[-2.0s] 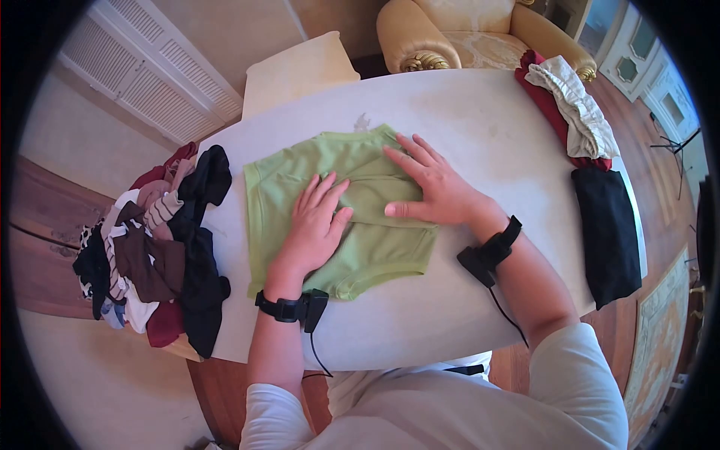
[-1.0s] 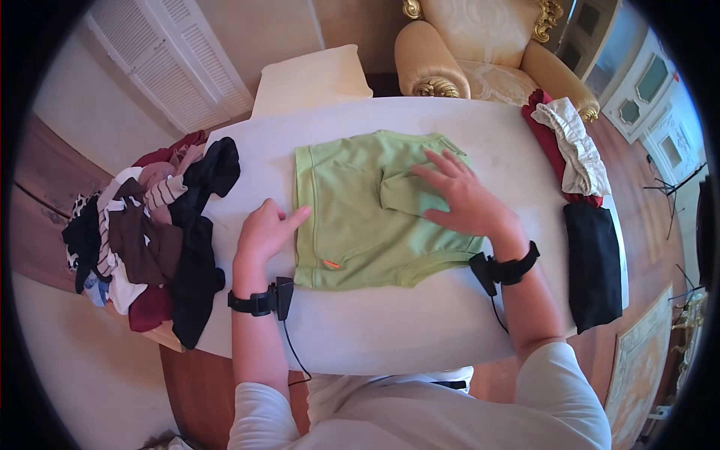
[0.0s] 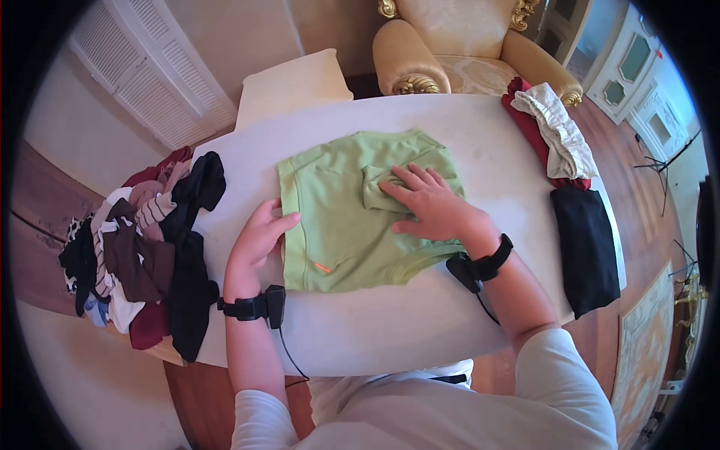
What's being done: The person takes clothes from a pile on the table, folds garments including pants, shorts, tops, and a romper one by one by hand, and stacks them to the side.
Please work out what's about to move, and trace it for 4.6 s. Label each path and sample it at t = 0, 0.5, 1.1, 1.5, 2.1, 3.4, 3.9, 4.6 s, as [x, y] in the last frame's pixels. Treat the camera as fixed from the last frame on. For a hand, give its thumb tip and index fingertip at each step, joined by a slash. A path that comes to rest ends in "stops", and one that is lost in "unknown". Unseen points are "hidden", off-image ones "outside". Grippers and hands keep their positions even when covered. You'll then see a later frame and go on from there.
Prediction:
light green sleeveless top: [364, 210] [355, 221] [384, 230] [380, 236] [378, 242] [368, 216] [368, 216] [369, 227]
left hand: [297, 213]/[293, 203] [294, 220]/[301, 184] [342, 211]/[345, 190] [352, 231]/[355, 206] [351, 220]/[342, 195] [331, 218]/[319, 184] [334, 213]/[315, 185] [335, 213]/[335, 206]
right hand: [399, 227]/[386, 183] [387, 248]/[370, 203] [399, 189]/[402, 171] [393, 204]/[396, 169] [378, 209]/[373, 163] [409, 192]/[397, 159] [407, 207]/[391, 186] [398, 204]/[409, 164]

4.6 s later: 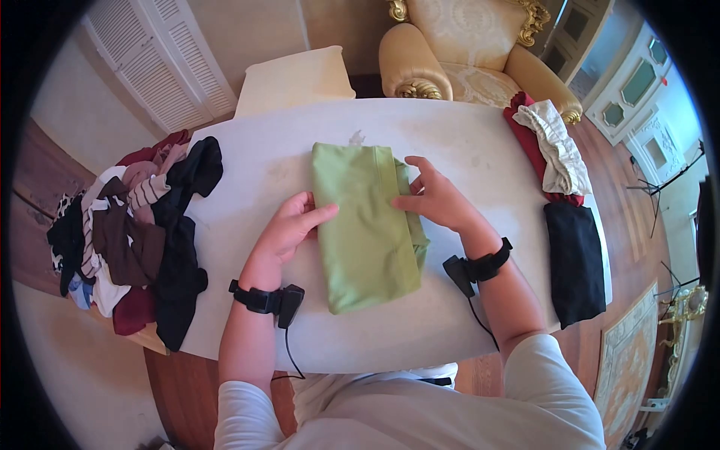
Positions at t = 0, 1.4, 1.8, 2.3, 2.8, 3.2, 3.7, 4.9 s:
light green sleeveless top: [366, 225] [360, 225] [361, 202] [372, 204] [374, 216] [367, 216] [358, 197] [373, 247]
left hand: [333, 208]/[333, 202] [329, 208]/[336, 196] [321, 204]/[327, 180] [293, 179]/[338, 180] [327, 203]/[350, 194] [327, 195]/[346, 188] [329, 198]/[334, 179] [353, 247]/[361, 207]
right hand: [397, 204]/[410, 166] [393, 214]/[386, 181] [405, 189]/[394, 166] [414, 168]/[416, 174] [426, 170]/[412, 178] [400, 200]/[403, 160] [399, 193]/[389, 157] [396, 225]/[364, 191]

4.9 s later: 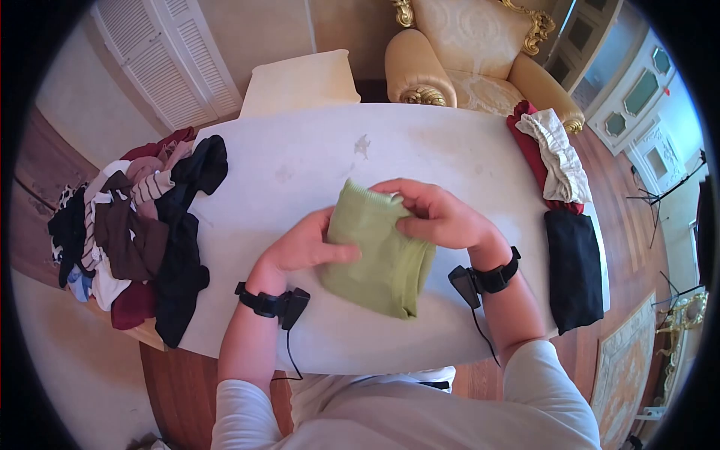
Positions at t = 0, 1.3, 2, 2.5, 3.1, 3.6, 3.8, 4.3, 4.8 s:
light green sleeveless top: [377, 250] [369, 208] [379, 199] [375, 209] [404, 218] [595, 252] [592, 263] [581, 266] [581, 266]
left hand: [357, 249]/[366, 210] [357, 227]/[356, 190] [363, 243]/[333, 172] [353, 215]/[355, 200] [343, 203]/[349, 201] stops
right hand: [401, 228]/[370, 194] [389, 198]/[381, 176] [398, 195]/[386, 173] [398, 207]/[381, 179] [424, 213]/[409, 188] [610, 245]/[605, 220] [611, 255]/[605, 233] [606, 251]/[614, 230] [569, 247]/[584, 223]

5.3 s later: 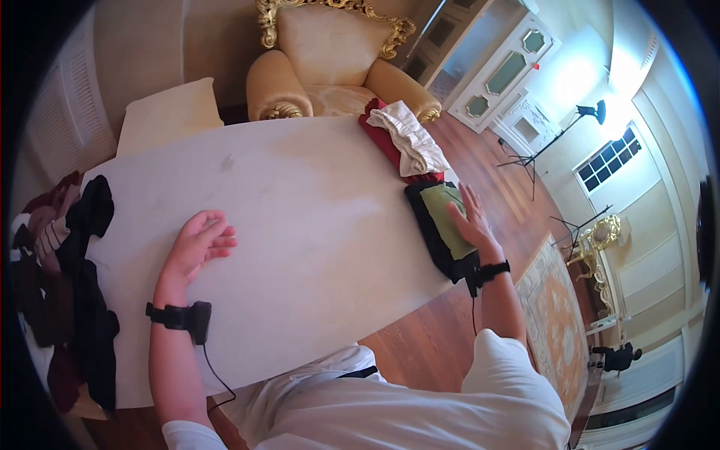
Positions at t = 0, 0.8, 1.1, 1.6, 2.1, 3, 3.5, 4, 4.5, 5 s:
brown romper with white lace collar: [43, 301] [43, 301] [43, 301] [43, 301] [43, 301] [43, 301] [39, 296] [81, 303] [143, 288] [145, 304]
left hand: [222, 218]/[223, 216] [222, 220]/[224, 216] [223, 219]/[224, 217] [221, 220]/[223, 217] [199, 207]/[205, 203] [62, 259]/[57, 254] unknown
right hand: [447, 208]/[458, 186] [452, 216]/[461, 199] [426, 218]/[436, 193] [319, 186]/[309, 177] [213, 182]/[208, 183] [204, 192]/[202, 187] [201, 197]/[198, 192] stops

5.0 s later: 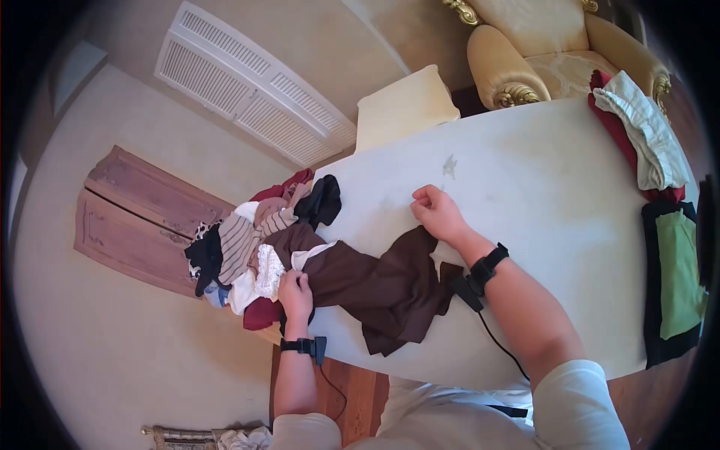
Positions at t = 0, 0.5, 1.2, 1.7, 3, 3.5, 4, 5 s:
brown romper with white lace collar: [360, 281] [383, 290] [398, 288] [389, 298] [394, 300] [397, 283] [390, 274] [402, 285]
left hand: [304, 275]/[300, 275] [369, 277]/[370, 258] [352, 293]/[339, 263] [305, 291]/[297, 274] [352, 271]/[315, 252] [361, 287]/[355, 279] [280, 279]/[275, 268] [370, 307]/[367, 282]
right hand: [414, 205]/[416, 198] [412, 209]/[413, 199] [410, 212]/[411, 205] [409, 212]/[410, 205] [371, 246]/[353, 233] [372, 190]/[373, 171] [385, 179]/[391, 166] [387, 184]/[355, 164]

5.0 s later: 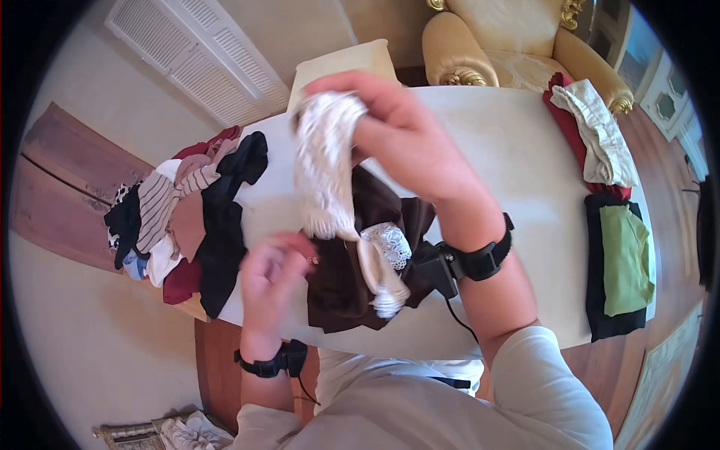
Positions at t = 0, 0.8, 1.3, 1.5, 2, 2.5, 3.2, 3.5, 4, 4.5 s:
brown romper with white lace collar: [360, 236] [330, 270] [354, 263] [356, 267] [368, 234] [376, 219] [337, 191] [306, 182] [286, 182] [310, 169]
left hand: [306, 269]/[302, 241] [202, 235]/[225, 220] [305, 230]/[304, 207] [320, 222]/[320, 205] [337, 167]/[330, 162] [332, 158]/[326, 158] [234, 137]/[251, 122] [191, 145]/[201, 124] [166, 158]/[177, 147] [141, 181]/[149, 167]
right hand: [345, 123]/[310, 98] [325, 266]/[306, 237] [330, 190]/[327, 179] [325, 222]/[323, 203] [342, 165]/[355, 164] [347, 155]/[370, 161] [373, 97]/[385, 85] [381, 13]/[388, 8] outside unknown

